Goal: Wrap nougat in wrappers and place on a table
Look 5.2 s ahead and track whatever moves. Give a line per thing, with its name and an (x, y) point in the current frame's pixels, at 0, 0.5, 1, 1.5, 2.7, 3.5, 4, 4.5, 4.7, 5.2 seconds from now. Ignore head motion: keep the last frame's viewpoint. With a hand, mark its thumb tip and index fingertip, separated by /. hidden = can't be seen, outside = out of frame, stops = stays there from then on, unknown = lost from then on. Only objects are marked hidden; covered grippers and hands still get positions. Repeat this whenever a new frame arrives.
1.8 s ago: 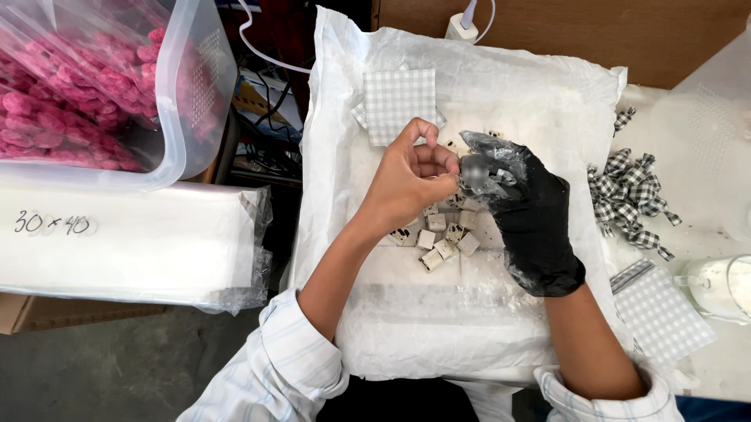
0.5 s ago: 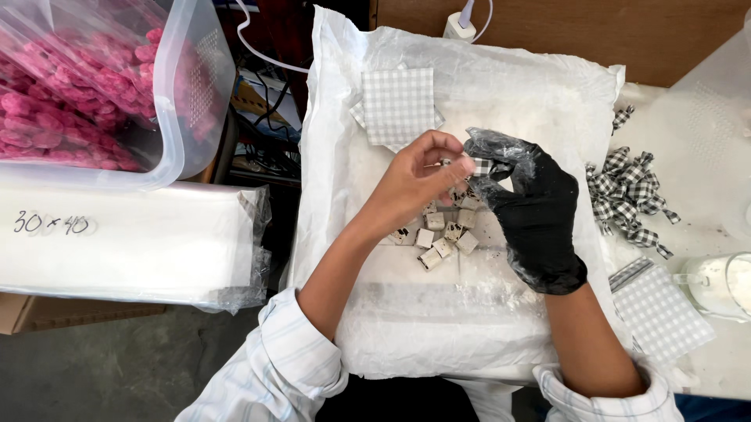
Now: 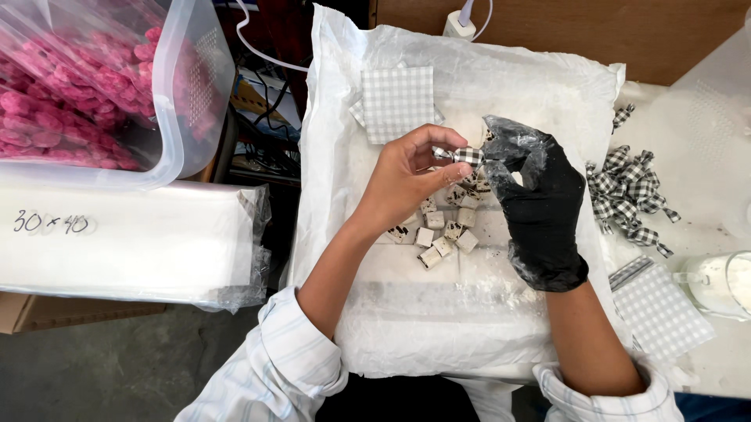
nougat in black-and-white checkered wrapper: (467, 156) (473, 165) (470, 158) (524, 113) hidden hidden hidden hidden hidden hidden
checkered wrapper sheet: (398, 103) (398, 103) (398, 103) (398, 103) (392, 86) (421, 72) (418, 88) (458, 108) (435, 103) (437, 100)
left hand: (469, 170)/(464, 146) (473, 173)/(475, 151) (472, 175)/(470, 139) (402, 142)/(397, 120) (336, 96)/(333, 81) (428, 115)/(427, 121) (433, 126)/(418, 139) (407, 129)/(396, 126) (393, 124)/(386, 126) (404, 112)/(393, 120)
right hand: (489, 160)/(503, 136) (485, 164)/(524, 147) (473, 164)/(483, 127) (504, 130)/(482, 116) (382, 132)/(382, 117) (444, 144)/(428, 134) (442, 147)/(454, 101) (486, 137)/(524, 63) (490, 151)/(495, 119) (468, 205)/(467, 162)

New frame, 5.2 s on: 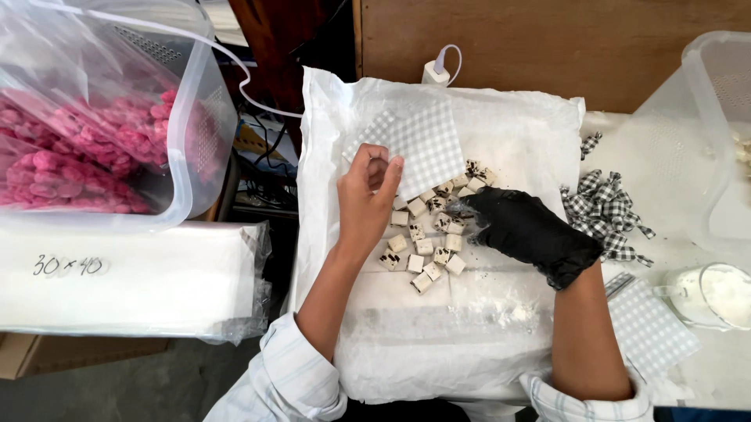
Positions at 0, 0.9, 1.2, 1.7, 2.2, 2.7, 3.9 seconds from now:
checkered wrapper sheet: (425, 150) (433, 156) (435, 155) (431, 154) (427, 153) (425, 155) (457, 184)
white nougat cube: hidden (469, 232) (471, 229) (471, 229) (471, 229) (486, 232) (468, 187)
left hand: (397, 160)/(388, 167) (406, 165)/(398, 170) (409, 164)/(401, 171) (406, 165)/(399, 171) (404, 163)/(397, 170) (404, 165)/(396, 169) (430, 183)/(427, 187)
right hand: (461, 237)/(458, 198) (470, 240)/(475, 224) (499, 233)/(481, 238) (507, 255)/(481, 252) (513, 216)/(501, 210) (476, 242)/(484, 207) (436, 190)/(487, 149)

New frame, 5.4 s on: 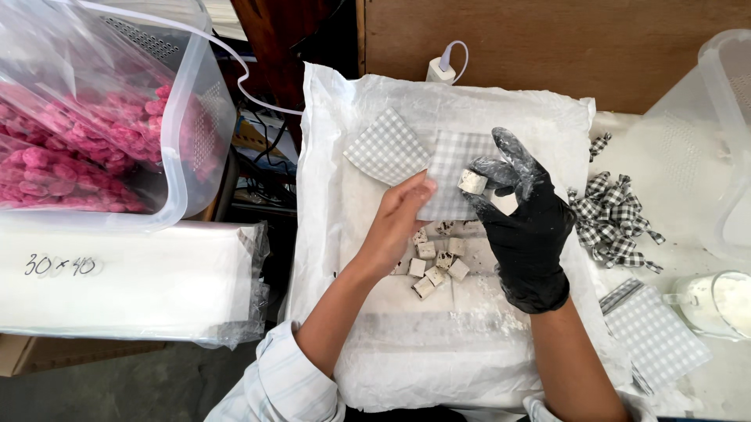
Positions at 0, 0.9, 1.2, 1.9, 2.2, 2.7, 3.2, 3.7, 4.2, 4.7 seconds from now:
checkered wrapper sheet: (462, 176) (466, 186) (460, 191) (454, 192) (453, 192) (434, 168) (435, 166) (463, 170) (474, 176) (465, 182)
white nougat cube: (472, 182) (460, 194) (460, 195) hidden hidden hidden hidden hidden hidden hidden
left hand: (423, 183)/(444, 169) (429, 193)/(440, 172) (434, 195)/(441, 173) (444, 201)/(440, 170) (442, 200)/(438, 169) (430, 192)/(410, 153) (438, 191)/(409, 135) (441, 201)/(422, 142) (441, 212)/(425, 144) (442, 216)/(430, 140)
right hand: (464, 189)/(500, 155) (455, 192)/(495, 164) (465, 189)/(491, 155) (467, 200)/(484, 166) (457, 196)/(480, 173) (457, 192)/(499, 168) (441, 196)/(477, 167) (463, 189)/(509, 158) (453, 184)/(512, 147) (462, 197)/(511, 164)

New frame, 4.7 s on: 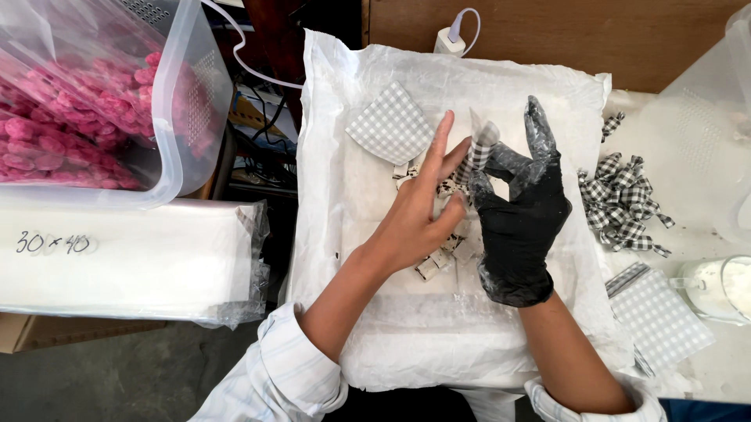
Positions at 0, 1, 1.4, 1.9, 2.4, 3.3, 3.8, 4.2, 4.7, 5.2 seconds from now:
checkered wrapper sheet: (476, 159) (452, 163) (457, 181) (466, 183) (453, 154) (462, 164) (462, 172) (463, 175) (464, 167) (465, 169)
left hand: (452, 195)/(441, 114) (439, 175)/(429, 107) (433, 182)/(454, 122) (435, 169)/(456, 124) (459, 177)/(427, 106) (455, 171)/(452, 135) (452, 173)/(450, 172) (454, 176)/(449, 170) stops
right hand: (471, 176)/(525, 141) (457, 164)/(493, 133) (466, 173)/(474, 169) (499, 166)/(509, 157) (469, 162)/(480, 147) (462, 173)/(471, 159) (457, 187)/(468, 166) (454, 181)/(465, 161) (455, 173)/(470, 150) (458, 169)/(452, 166)

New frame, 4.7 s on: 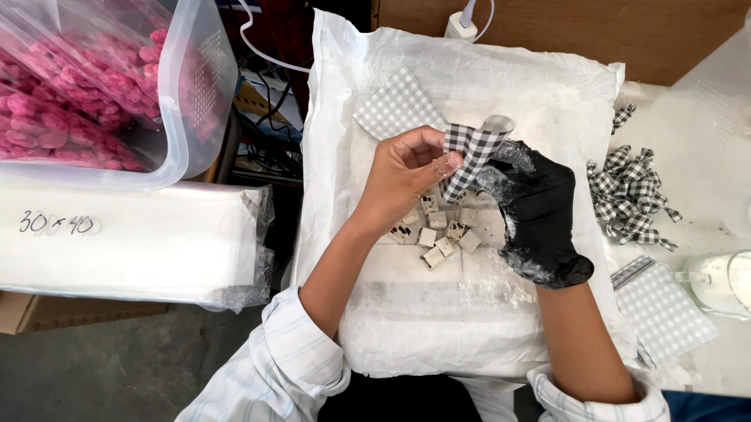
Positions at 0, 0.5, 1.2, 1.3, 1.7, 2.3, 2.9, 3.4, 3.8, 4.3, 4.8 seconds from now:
checkered wrapper sheet: (473, 156) (474, 158) (466, 161) (471, 155) (490, 147) (471, 162) (460, 139) (447, 141) (419, 125) (447, 148) (451, 154)
left hand: (461, 161)/(456, 155) (467, 163)/(456, 156) (463, 153)/(445, 152) (463, 149)/(461, 138) (477, 177)/(488, 129) (463, 178)/(478, 148) (465, 165)/(479, 134) (463, 151)/(473, 132) (411, 116)/(440, 113) (465, 166)/(475, 162) (481, 175)/(474, 152)
right hand: (463, 162)/(479, 139) (467, 158)/(460, 154) (468, 148)/(471, 136) (468, 147)/(472, 135) (476, 145)/(486, 130) (473, 154)/(493, 134) (510, 140)/(512, 108) (475, 171)/(494, 145) (463, 162)/(487, 140) (472, 168)/(489, 144) (465, 160)/(489, 148)

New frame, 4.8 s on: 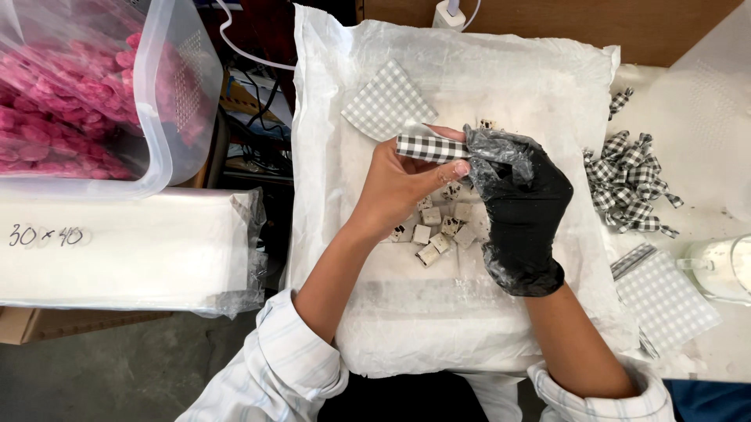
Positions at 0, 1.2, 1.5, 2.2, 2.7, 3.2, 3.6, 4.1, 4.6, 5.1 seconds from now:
checkered wrapper sheet: (439, 149) (443, 175) (450, 160) (439, 156) (441, 164) (438, 175) (448, 143) (440, 147) (443, 150) (444, 155)
left hand: (469, 169)/(462, 145) (468, 187)/(473, 161) (475, 184)/(473, 142) (462, 164)/(457, 141) (465, 180)/(463, 152) (457, 193)/(463, 180) (447, 149)/(439, 113) (448, 161)/(434, 132) (460, 166)/(442, 129) (468, 176)/(440, 126)
right hand: (454, 155)/(478, 141) (475, 189)/(479, 166) (476, 170)/(493, 147) (468, 152)/(479, 130) (469, 147)/(484, 121) (479, 143)/(499, 113) (490, 151)/(503, 141) (469, 155)/(492, 148) (466, 153)/(491, 146) (468, 163)/(480, 142)

